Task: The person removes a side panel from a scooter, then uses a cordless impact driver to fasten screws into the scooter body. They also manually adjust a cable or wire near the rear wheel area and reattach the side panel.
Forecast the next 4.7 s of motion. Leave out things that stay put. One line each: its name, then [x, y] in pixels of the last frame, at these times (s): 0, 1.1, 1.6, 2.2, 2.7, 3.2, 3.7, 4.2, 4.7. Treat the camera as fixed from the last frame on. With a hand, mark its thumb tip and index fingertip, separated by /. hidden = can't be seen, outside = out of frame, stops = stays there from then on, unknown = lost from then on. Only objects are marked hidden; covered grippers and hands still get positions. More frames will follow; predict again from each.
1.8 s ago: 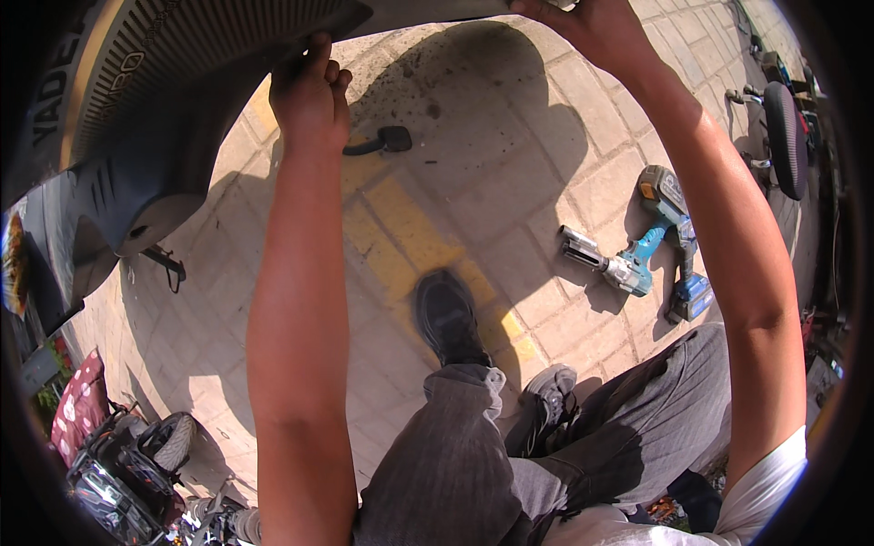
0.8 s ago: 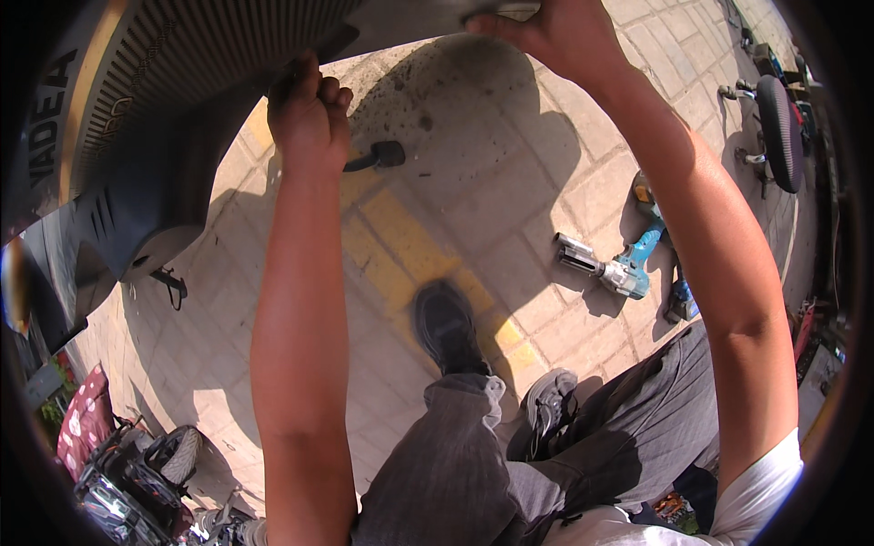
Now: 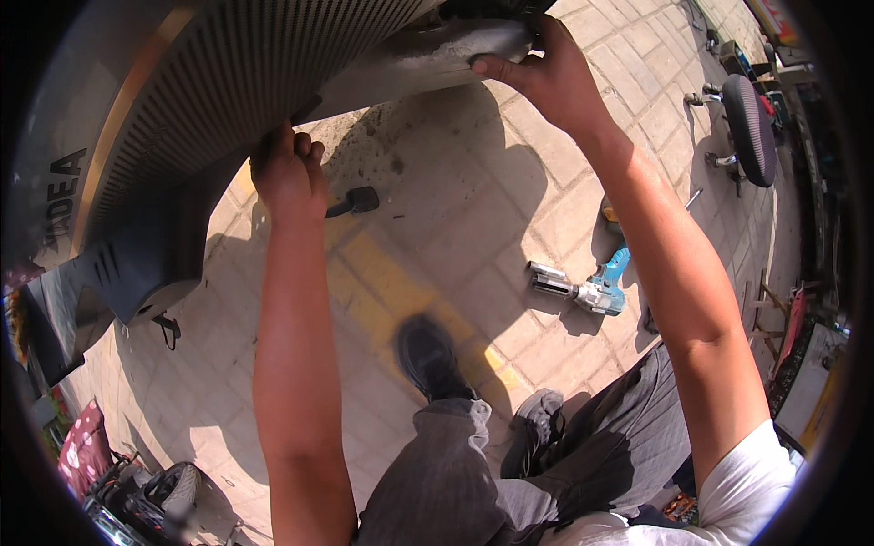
silver-grey scooter side cover panel: [417, 63] [390, 76] [420, 59] [437, 90] [454, 95] [439, 99] [434, 80] [372, 85] [366, 83]
left hand: [280, 117]/[275, 118] [285, 109]/[278, 112] [281, 117]/[275, 120] [310, 133]/[304, 129] [315, 144]/[310, 142] [320, 148]/[307, 143] [302, 131]/[289, 129] [282, 127]/[275, 128] [283, 113]/[283, 123]
right hand: [478, 60]/[511, 13] [476, 52]/outside [477, 65]/[506, 9] [516, 100]/[533, 62] [522, 103]/[538, 71] [521, 76]/[522, 49] [507, 60]/[503, 28] [448, 74]/[465, 3] [438, 69]/outside

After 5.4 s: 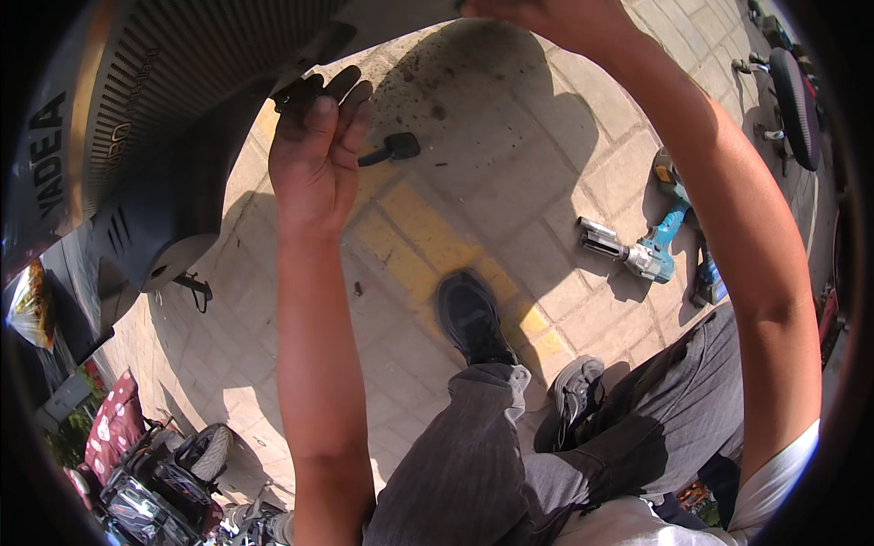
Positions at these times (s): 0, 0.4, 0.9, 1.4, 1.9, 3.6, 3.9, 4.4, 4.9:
silver-grey scooter side cover panel: [396, 16] [402, 11] [405, 13] [404, 14] [405, 15] [406, 9] [405, 9] [409, 10] [417, 5]
left hand: [325, 102]/[328, 80] [346, 47]/[327, 33] [334, 44]/[315, 33] [336, 40]/[331, 40] [340, 34]/[334, 37] [332, 42]/[338, 60] [334, 38]/[338, 55] [341, 32]/[327, 39] [332, 38]/[331, 41]

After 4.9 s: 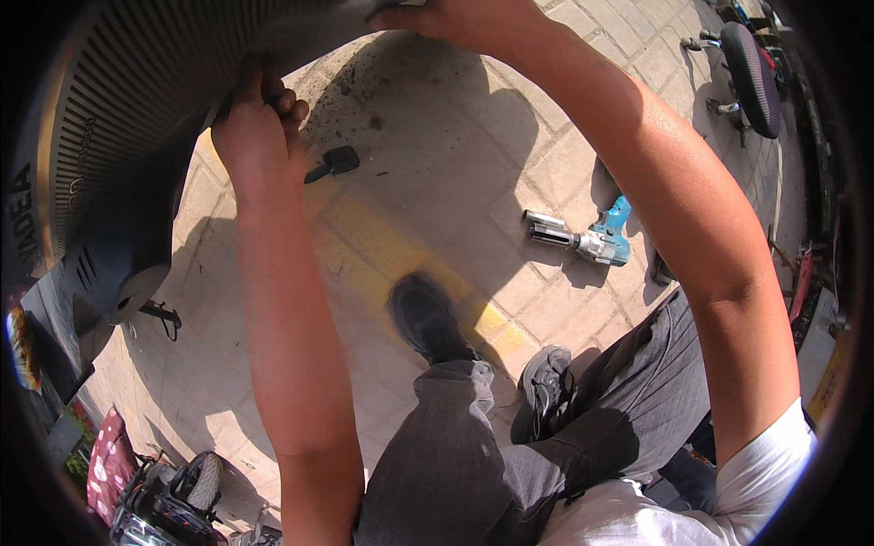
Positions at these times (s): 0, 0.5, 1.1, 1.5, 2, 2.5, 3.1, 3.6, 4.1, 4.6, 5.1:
silver-grey scooter side cover panel: [325, 27] outside outside [349, 20] stops
blue and silver impact driver with long socket extension: [655, 260] [655, 260] [660, 183] [660, 193] [767, 187] [645, 353] [608, 342] [434, 327] [428, 321] [419, 321] [441, 304]
small dark bolt: hidden [319, 306] [319, 306] [319, 306] [301, 293] [291, 271] [261, 196] hidden hidden hidden hidden
left hand: [261, 66]/[260, 68] [253, 73]/[255, 79] [233, 92]/[239, 96] [283, 242]/[281, 248] [318, 281]/[316, 280] [283, 177]/[308, 162] [270, 187]/[296, 181] [237, 119]/[253, 103] [239, 106]/[255, 93] [251, 106]/[254, 100] [235, 116]/[243, 98]
right hand: [397, 13]/outside [583, 309]/[588, 264] [649, 224]/[661, 206] [657, 223]/[672, 193] [742, 216]/[742, 210] [629, 351]/[613, 331] [587, 329]/[572, 315] [452, 315]/[439, 277] [441, 313]/[430, 270] [436, 306]/[422, 267] [435, 297]/[425, 267]

